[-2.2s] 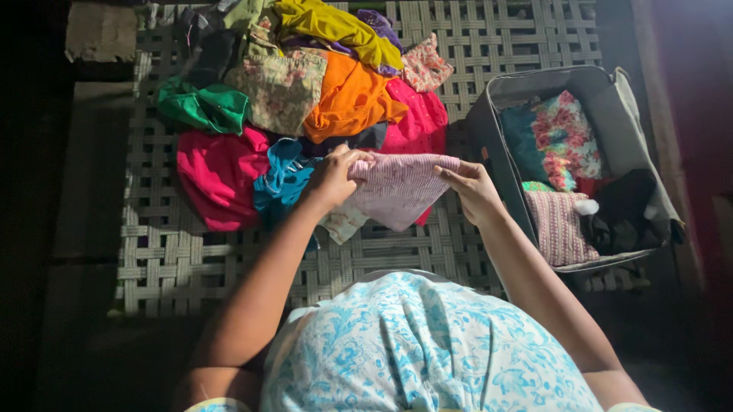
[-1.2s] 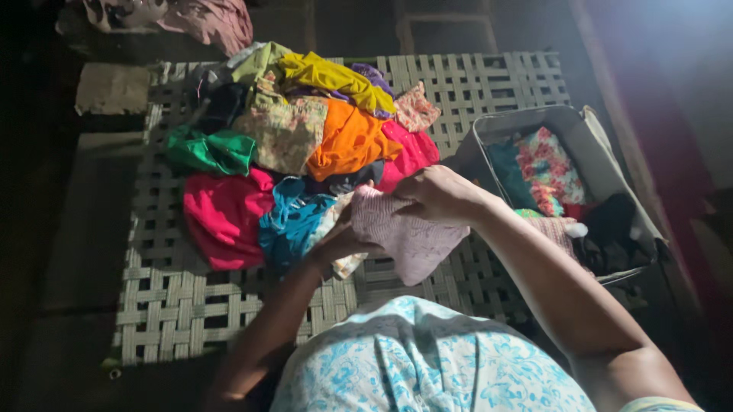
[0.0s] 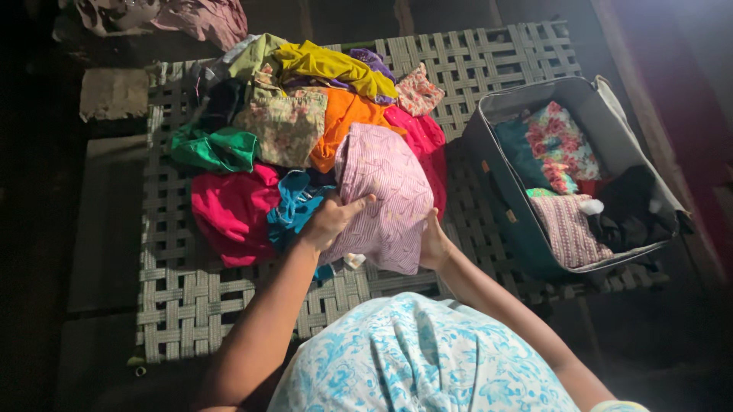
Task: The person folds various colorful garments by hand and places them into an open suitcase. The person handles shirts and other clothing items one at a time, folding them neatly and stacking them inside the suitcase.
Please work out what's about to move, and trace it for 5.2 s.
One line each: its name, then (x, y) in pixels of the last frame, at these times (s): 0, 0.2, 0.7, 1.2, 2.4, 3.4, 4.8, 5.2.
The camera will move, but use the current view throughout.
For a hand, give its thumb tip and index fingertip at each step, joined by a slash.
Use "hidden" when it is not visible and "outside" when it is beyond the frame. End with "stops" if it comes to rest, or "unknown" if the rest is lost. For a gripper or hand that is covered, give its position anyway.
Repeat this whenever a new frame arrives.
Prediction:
pink striped garment: (384, 200) (377, 222) (395, 226) (394, 229) (497, 257) (537, 248) (612, 202) (607, 213)
left hand: (370, 200)/(374, 196) (366, 196)/(371, 196) (380, 198)/(388, 196) (386, 201)/(354, 166) (512, 229)/(496, 180) (509, 211)/(510, 221) (644, 243)/(633, 218) (642, 243)/(639, 232)
right hand: (438, 208)/(384, 210) (422, 213)/(393, 206) (454, 212)/(411, 204) (440, 213)/(450, 196) (567, 261)/(565, 251) (632, 232)/(621, 223) (670, 205)/(676, 170) (657, 211)/(652, 180)

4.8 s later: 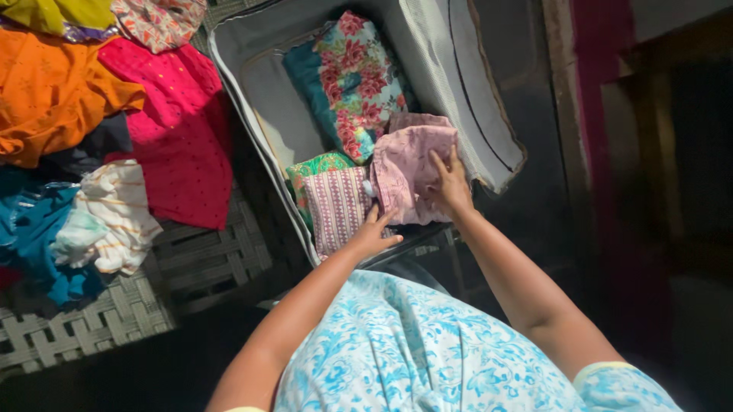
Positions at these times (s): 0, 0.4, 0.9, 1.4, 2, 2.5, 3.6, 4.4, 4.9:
pink striped garment: (410, 169) (413, 177) (413, 174) (406, 170) (401, 175) (407, 145) stops
teal scarf with white trim: (34, 235) (34, 235) (34, 235) (34, 235) (34, 235) (34, 235) (34, 235) (34, 235) (39, 212)
left hand: (399, 240)/(395, 209) (404, 235)/(408, 219) (396, 216)/(392, 168) (390, 222)/(396, 184) (339, 261)/(331, 236) (203, 376)/(188, 348) outside outside outside
right hand: (427, 193)/(431, 152) (429, 191)/(429, 152) (439, 186)/(436, 180) (428, 201)/(419, 159) (406, 219)/(401, 190) (310, 265)/(297, 232) (64, 274)/(43, 257) (32, 244)/(46, 235) outside/(9, 224)

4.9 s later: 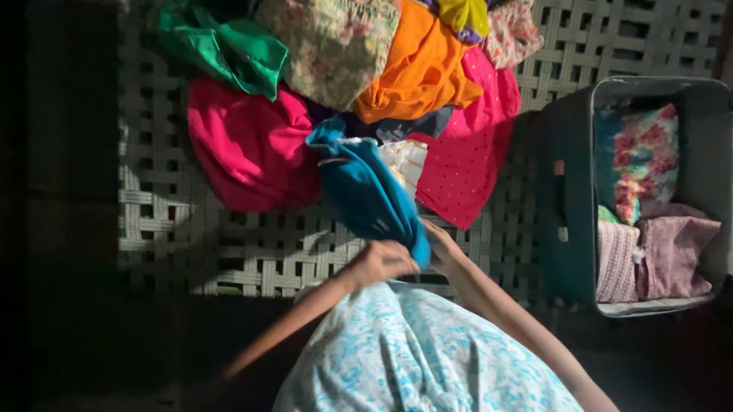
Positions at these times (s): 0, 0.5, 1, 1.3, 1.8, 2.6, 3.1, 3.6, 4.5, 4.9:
teal scarf with white trim: (369, 195) (376, 240) (392, 238) (420, 254) (428, 275) (393, 276) (331, 222) (386, 255) (390, 239) (418, 255)
left hand: (406, 271)/(406, 271) (376, 219)/(388, 218) (381, 232)/(408, 226) (398, 256)/(394, 228) (434, 275)/(434, 266) (431, 297)/(422, 290) (151, 179)/(135, 172) (343, 226)/(340, 220) (290, 195)/(296, 187) (371, 248)/(374, 235)
right hand: (419, 224)/(409, 222) (418, 310)/(402, 301) (443, 318)/(443, 315) (479, 265)/(477, 264) (484, 290)/(474, 284) (422, 312)/(434, 275) (467, 295)/(468, 279) (506, 272)/(505, 263) (567, 317)/(568, 297) (551, 296)/(550, 281)

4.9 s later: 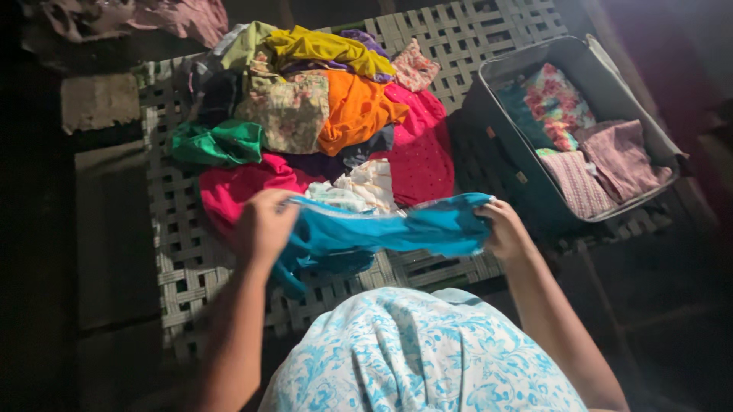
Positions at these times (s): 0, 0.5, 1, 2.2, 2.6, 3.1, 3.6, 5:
teal scarf with white trim: (372, 235) (381, 236) (420, 216) (340, 252) (345, 260) (357, 263) (351, 268) (343, 275)
left hand: (294, 204)/(294, 195) (352, 229)/(343, 215) (265, 215)/(264, 208) (326, 214)/(317, 196) (328, 226)/(331, 216) (328, 240)/(333, 231) (313, 266)/(318, 254) (335, 239)/(334, 229)
right hand: (471, 208)/(469, 200) (426, 196)/(423, 191) (595, 134)/(578, 133) (372, 287)/(350, 270) (380, 241)/(379, 234) (387, 223)/(389, 219) (377, 229)/(376, 227) (343, 245)/(341, 240)

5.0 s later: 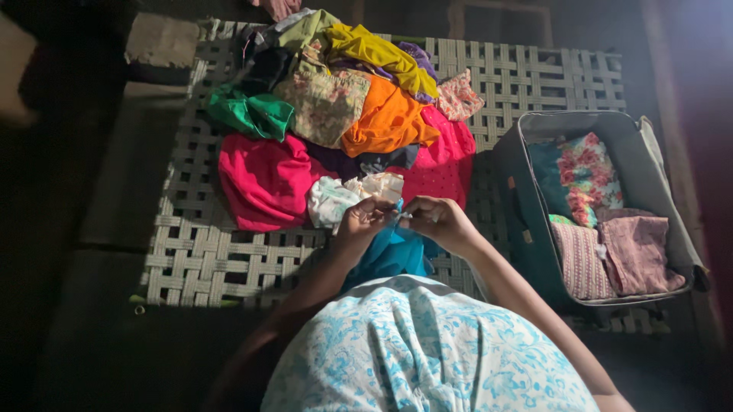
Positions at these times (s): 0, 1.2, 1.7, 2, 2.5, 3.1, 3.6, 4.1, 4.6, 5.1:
teal scarf with white trim: (392, 252) (411, 237) (428, 228) (449, 208) (439, 197) (436, 212) (432, 203) (443, 210) (435, 200) (420, 204)
left hand: (392, 217)/(393, 208) (407, 225)/(407, 213) (408, 254)/(402, 240) (375, 238)/(367, 234) (359, 180)/(358, 170) (351, 221)/(346, 216) (337, 190)/(336, 188) (336, 218)/(328, 208) (351, 213)/(355, 207) (387, 230)/(385, 217)
right hand: (405, 223)/(403, 218) (422, 198)/(424, 194) (464, 177)/(467, 171) (560, 133)/(562, 135) (577, 129)/(589, 124) (586, 135)/(592, 133) (589, 146)/(589, 149) (592, 138)/(592, 143) (521, 110)/(528, 108) (478, 124)/(488, 119)

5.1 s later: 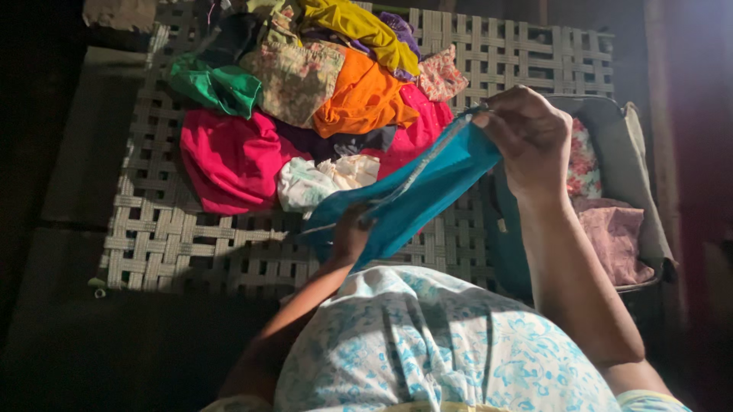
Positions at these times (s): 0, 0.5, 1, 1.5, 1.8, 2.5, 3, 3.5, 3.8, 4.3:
teal scarf with white trim: (412, 195) (417, 189) (450, 181) (440, 185) (450, 194) (424, 209) (375, 236) (414, 191) (430, 184) (472, 193)
left hand: (376, 220)/(374, 206) (371, 200)/(370, 196) (357, 205)/(359, 202) (365, 191)/(356, 172) (388, 217)/(385, 196) (308, 194)/(307, 190) (376, 187)/(373, 179) (325, 213)/(322, 203) (273, 196)/(279, 187) (297, 195)/(302, 187)
right hand: (477, 116)/(488, 110) (490, 116)/(496, 111) (580, 93)/(590, 96) (551, 110)/(564, 108) (547, 118)/(563, 116) (577, 151)/(577, 154) (381, 206)/(380, 204) (540, 128)/(539, 132) (615, 137)/(618, 140) (627, 160)/(631, 160)

